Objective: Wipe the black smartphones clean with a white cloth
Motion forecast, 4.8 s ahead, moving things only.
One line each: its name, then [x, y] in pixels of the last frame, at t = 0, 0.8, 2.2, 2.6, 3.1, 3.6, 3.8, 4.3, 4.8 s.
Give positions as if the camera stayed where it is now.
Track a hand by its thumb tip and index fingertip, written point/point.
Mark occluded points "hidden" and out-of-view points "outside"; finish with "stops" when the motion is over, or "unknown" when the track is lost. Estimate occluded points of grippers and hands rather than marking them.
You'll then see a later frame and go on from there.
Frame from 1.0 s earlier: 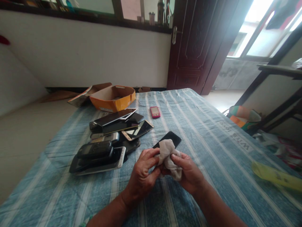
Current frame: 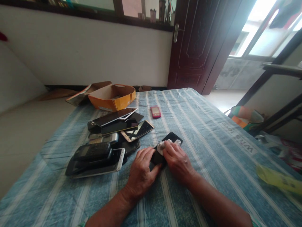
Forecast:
white cloth: [167, 146] [165, 145] [165, 134] [168, 132] [173, 135] [171, 134] [167, 136] [168, 132] [166, 133]
right hand: [165, 153]/[161, 151] [164, 154]/[160, 150] [169, 139]/[165, 140] [174, 136]/[168, 137] [178, 140]/[173, 142] [174, 140]/[171, 139] [168, 143]/[165, 144] [171, 137]/[167, 137] [169, 138]/[166, 140]

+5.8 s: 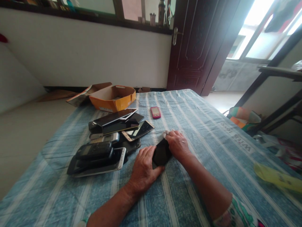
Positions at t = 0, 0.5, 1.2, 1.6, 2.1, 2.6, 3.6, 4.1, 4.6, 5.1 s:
white cloth: [166, 134] [177, 138] [173, 141] [173, 139] [170, 138] [168, 136] [169, 141] [165, 135] [169, 136] [173, 142]
right hand: [169, 139]/[166, 140] [179, 145]/[177, 146] [174, 149]/[173, 150] [175, 146]/[173, 147] [172, 144]/[171, 146] [172, 142]/[170, 143] [170, 149]/[169, 151] [167, 140]/[166, 142] [170, 142]/[169, 144] [174, 149]/[172, 149]

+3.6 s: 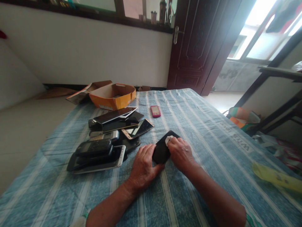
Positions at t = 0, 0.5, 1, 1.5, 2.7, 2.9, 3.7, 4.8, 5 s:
white cloth: [168, 140] [165, 133] [168, 134] [172, 140] [167, 146] [168, 142] [155, 142] [159, 137] [166, 130]
right hand: [170, 148]/[169, 150] [167, 139]/[166, 140] [170, 141]/[169, 142] [174, 148]/[171, 148] [168, 152]/[166, 154] [171, 149]/[169, 151] [157, 147]/[159, 150] [163, 141]/[163, 143] [168, 136]/[167, 138]

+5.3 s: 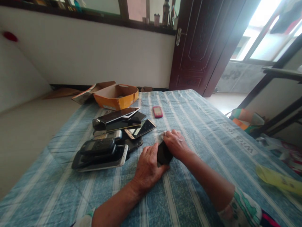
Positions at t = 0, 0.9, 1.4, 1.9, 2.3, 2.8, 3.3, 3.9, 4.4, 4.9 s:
white cloth: [163, 136] [176, 134] [174, 131] [181, 137] [176, 146] [177, 143] [178, 140] [170, 150] [172, 136] [168, 133]
right hand: [167, 140]/[166, 143] [180, 138]/[175, 137] [177, 136]/[173, 136] [184, 142]/[181, 142] [176, 153]/[174, 153] [177, 151]/[175, 152] [178, 148]/[176, 150] [172, 157]/[170, 158] [171, 145]/[169, 145] [170, 140]/[167, 140]

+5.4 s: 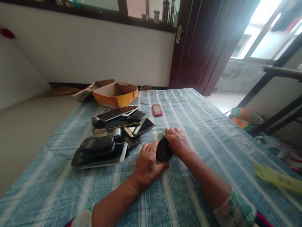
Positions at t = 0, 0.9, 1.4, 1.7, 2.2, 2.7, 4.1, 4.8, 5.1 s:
white cloth: [166, 132] [166, 140] [173, 131] [173, 140] [171, 137] [178, 133] [178, 135] [176, 134] [169, 136]
black smartphone: [166, 148] [168, 145] [167, 147] [168, 145] [169, 144] [174, 142] [170, 143] [170, 148] [171, 148]
left hand: [165, 161]/[161, 142] [168, 160]/[162, 142] [165, 162]/[161, 142] [165, 161]/[161, 143] [169, 166]/[167, 148] [172, 162]/[178, 149] [171, 152]/[163, 141] [165, 160]/[164, 143] [166, 159]/[163, 141]
right hand: [168, 138]/[165, 139] [167, 150]/[165, 151] [176, 136]/[171, 135] [174, 149]/[172, 148] [176, 143]/[170, 144] [185, 138]/[175, 135] [177, 140]/[173, 140] [175, 142]/[171, 142] [170, 143]/[167, 143]

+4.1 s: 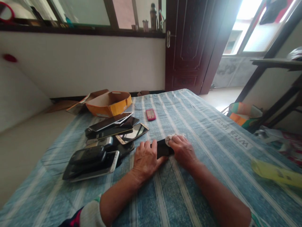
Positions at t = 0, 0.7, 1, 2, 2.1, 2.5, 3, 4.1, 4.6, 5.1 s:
white cloth: [172, 139] [170, 138] [163, 140] [169, 151] [173, 148] [169, 152] [170, 152] [169, 147] [169, 145] [179, 142]
left hand: [165, 157]/[156, 146] [159, 165]/[157, 148] [160, 164]/[156, 146] [159, 164]/[155, 145] [160, 164]/[155, 145] [158, 163]/[155, 145] [158, 163]/[156, 145] [160, 164]/[156, 145] stops
right hand: [171, 144]/[167, 144] [168, 146]/[165, 146] [164, 147]/[161, 148] [167, 160]/[167, 159] [172, 156]/[171, 157] [166, 161]/[166, 162] [168, 160]/[167, 161] [168, 155]/[166, 152] [166, 153]/[164, 150] [178, 149]/[176, 150]

